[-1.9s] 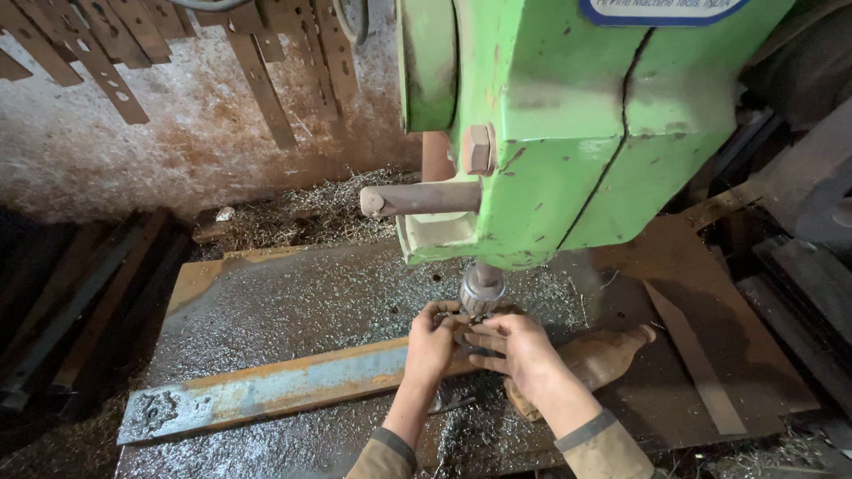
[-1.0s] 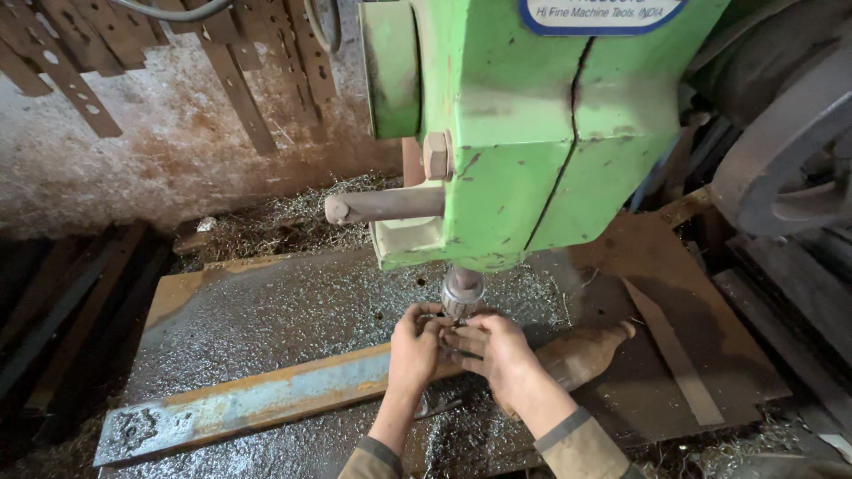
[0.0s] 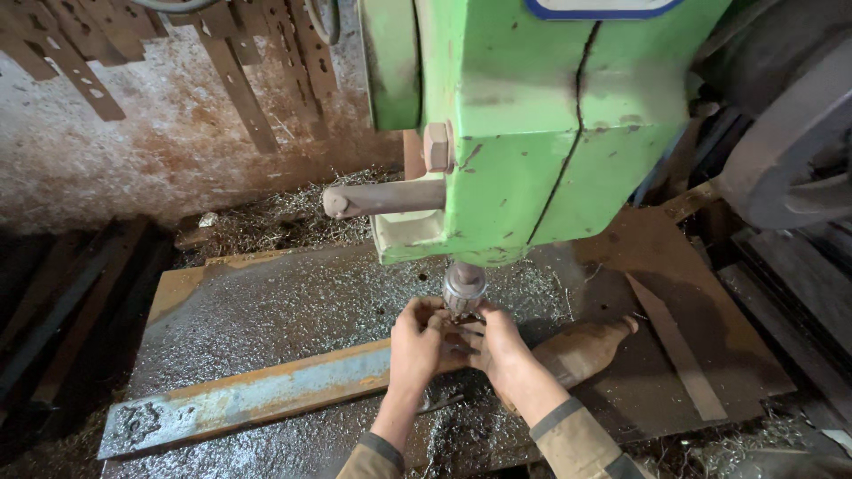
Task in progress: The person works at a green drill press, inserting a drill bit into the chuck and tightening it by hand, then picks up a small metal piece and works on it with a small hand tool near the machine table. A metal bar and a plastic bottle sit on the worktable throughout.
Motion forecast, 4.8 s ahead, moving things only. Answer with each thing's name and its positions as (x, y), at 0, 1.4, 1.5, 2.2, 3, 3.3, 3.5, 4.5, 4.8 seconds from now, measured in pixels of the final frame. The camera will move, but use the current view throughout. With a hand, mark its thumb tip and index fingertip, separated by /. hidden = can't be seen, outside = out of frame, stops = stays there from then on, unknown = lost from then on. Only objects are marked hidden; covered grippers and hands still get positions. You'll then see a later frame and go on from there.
left hand: (438, 316)/(439, 306) (487, 304)/(481, 280) (487, 305)/(482, 283) (485, 293)/(484, 288) (489, 298)/(489, 292) (483, 294)/(484, 286) (483, 315)/(484, 289) (477, 307)/(477, 291) (469, 306)/(465, 296)
right hand: (478, 303)/(457, 308) (443, 320)/(452, 262) (443, 321)/(453, 265) (445, 311)/(462, 270) (444, 307)/(452, 278) (432, 306)/(461, 276) (446, 318)/(483, 275) (446, 321)/(462, 271) (443, 320)/(455, 282)

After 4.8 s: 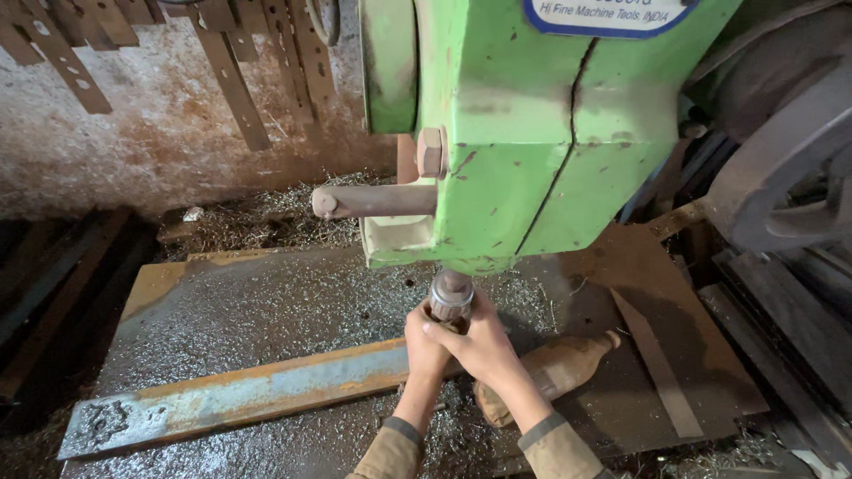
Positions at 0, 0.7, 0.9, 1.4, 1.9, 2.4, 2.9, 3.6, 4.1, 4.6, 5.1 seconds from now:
small metal drill bit: hidden (432, 321) (433, 319) (446, 330) (442, 331) (441, 325) (451, 323) (446, 324) hidden hidden hidden
left hand: (455, 314)/(451, 304) (418, 308)/(423, 288) (423, 309)/(422, 293) (437, 323)/(443, 330) (439, 336)/(446, 331) (441, 330)/(442, 317) (455, 327)/(448, 303) (459, 325)/(457, 298) (453, 327)/(455, 306) stops
right hand: (427, 327)/(441, 289) (464, 341)/(462, 328) (458, 342)/(454, 329) (474, 320)/(464, 302) (459, 325)/(454, 316) (454, 328)/(447, 313) (499, 289)/(483, 276) (497, 283)/(464, 264) (527, 268)/(511, 277) (527, 279)/(518, 272) (546, 275)/(523, 279)

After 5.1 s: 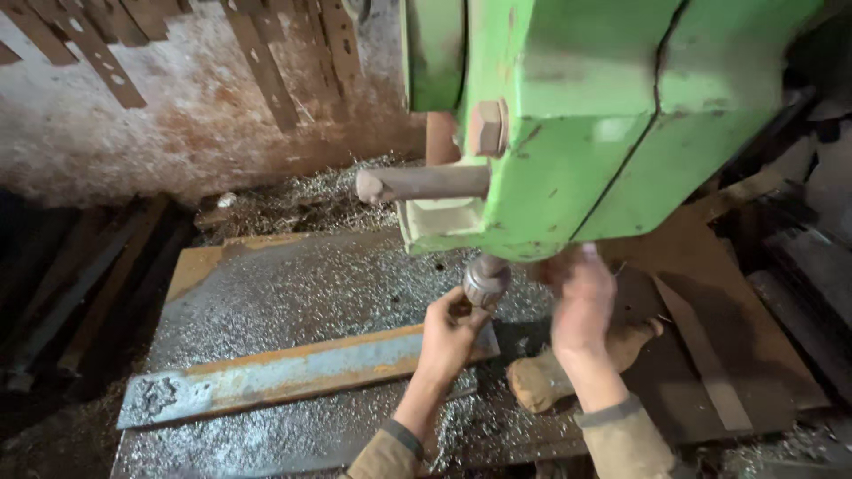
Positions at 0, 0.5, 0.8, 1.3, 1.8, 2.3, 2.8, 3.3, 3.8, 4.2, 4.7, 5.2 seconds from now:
small metal drill bit: hidden (479, 310) (477, 311) (479, 312) (478, 312) (479, 312) (462, 325) (463, 301) (476, 307) hidden hidden hidden
left hand: (490, 310)/(489, 297) (489, 312)/(488, 303) (486, 316)/(481, 312) (486, 314)/(480, 309) (485, 319)/(476, 314) (485, 319)/(470, 295) (449, 313)/(450, 300) (457, 302)/(451, 301) (479, 312)/(479, 305) (477, 313)/(477, 288) (485, 310)/(479, 285) (489, 308)/(480, 292)
right hand: (585, 260)/(559, 264) (529, 270)/(512, 252) (525, 264)/(512, 249) (526, 265)/(505, 251) (533, 272)/(502, 255) (529, 272)/(504, 258) (485, 334)/(477, 317) (488, 308)/(483, 296) (488, 311)/(485, 276) (486, 315)/(483, 296) (490, 310)/(475, 292) (496, 325)/(488, 305)

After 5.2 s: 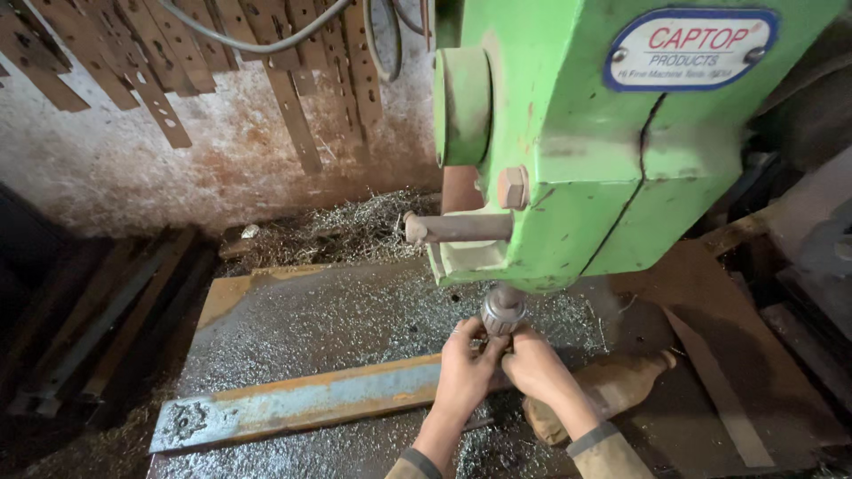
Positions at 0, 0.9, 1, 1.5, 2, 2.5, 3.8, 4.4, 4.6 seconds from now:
small metal drill bit: hidden (489, 331) (488, 329) (487, 324) (478, 346) (484, 358) (494, 377) (514, 377) (514, 376)
left hand: (503, 340)/(494, 324) (496, 340)/(487, 322) (496, 346)/(484, 321) (497, 377)/(492, 367) (479, 364)/(479, 359) (474, 360)/(486, 349) (475, 368)/(489, 382) (508, 383)/(517, 399) (506, 384)/(517, 399)
right hand: (510, 357)/(502, 337) (495, 345)/(479, 322) (496, 340)/(486, 329) (485, 337)/(485, 326) (494, 375)/(490, 370) (523, 377)/(521, 359) (516, 384)/(510, 375) (526, 370)/(518, 365) (529, 371)/(517, 365)

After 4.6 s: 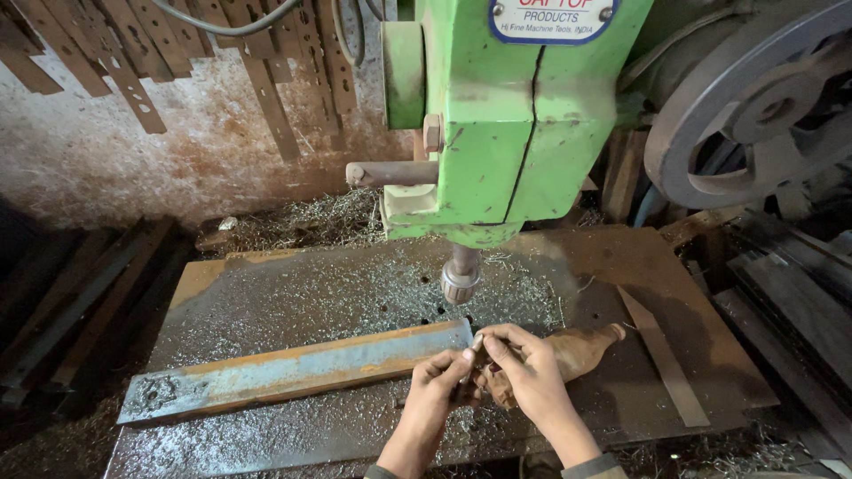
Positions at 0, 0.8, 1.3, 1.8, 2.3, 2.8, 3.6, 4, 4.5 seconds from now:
left hand: (468, 354)/(478, 369) (474, 358)/(476, 351) (468, 355)/(483, 359) (462, 352)/(477, 375) (463, 353)/(480, 369) (470, 371)/(481, 375) (495, 447)/(499, 443) (499, 454)/(502, 454) (500, 453)/(501, 458)
right hand: (489, 342)/(479, 338) (483, 351)/(474, 337) (481, 356)/(478, 338) (481, 357)/(480, 344) (487, 352)/(482, 344) (495, 365)/(494, 357) (513, 475)/(497, 456) (510, 475)/(508, 462) (535, 470)/(526, 455)

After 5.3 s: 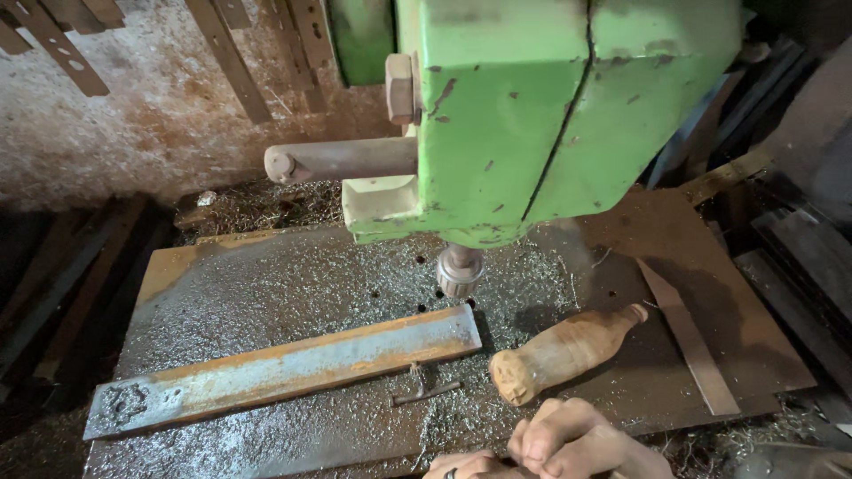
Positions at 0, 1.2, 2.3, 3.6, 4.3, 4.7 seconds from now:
left hand: (515, 462)/(512, 468) (501, 455)/(495, 470) (506, 456)/(486, 474) (524, 457)/(521, 476) (500, 454)/(517, 468) (482, 426)/(493, 434)
right hand: outside/(556, 473) outside outside/(535, 478) outside/(533, 467) outside/(532, 460) outside

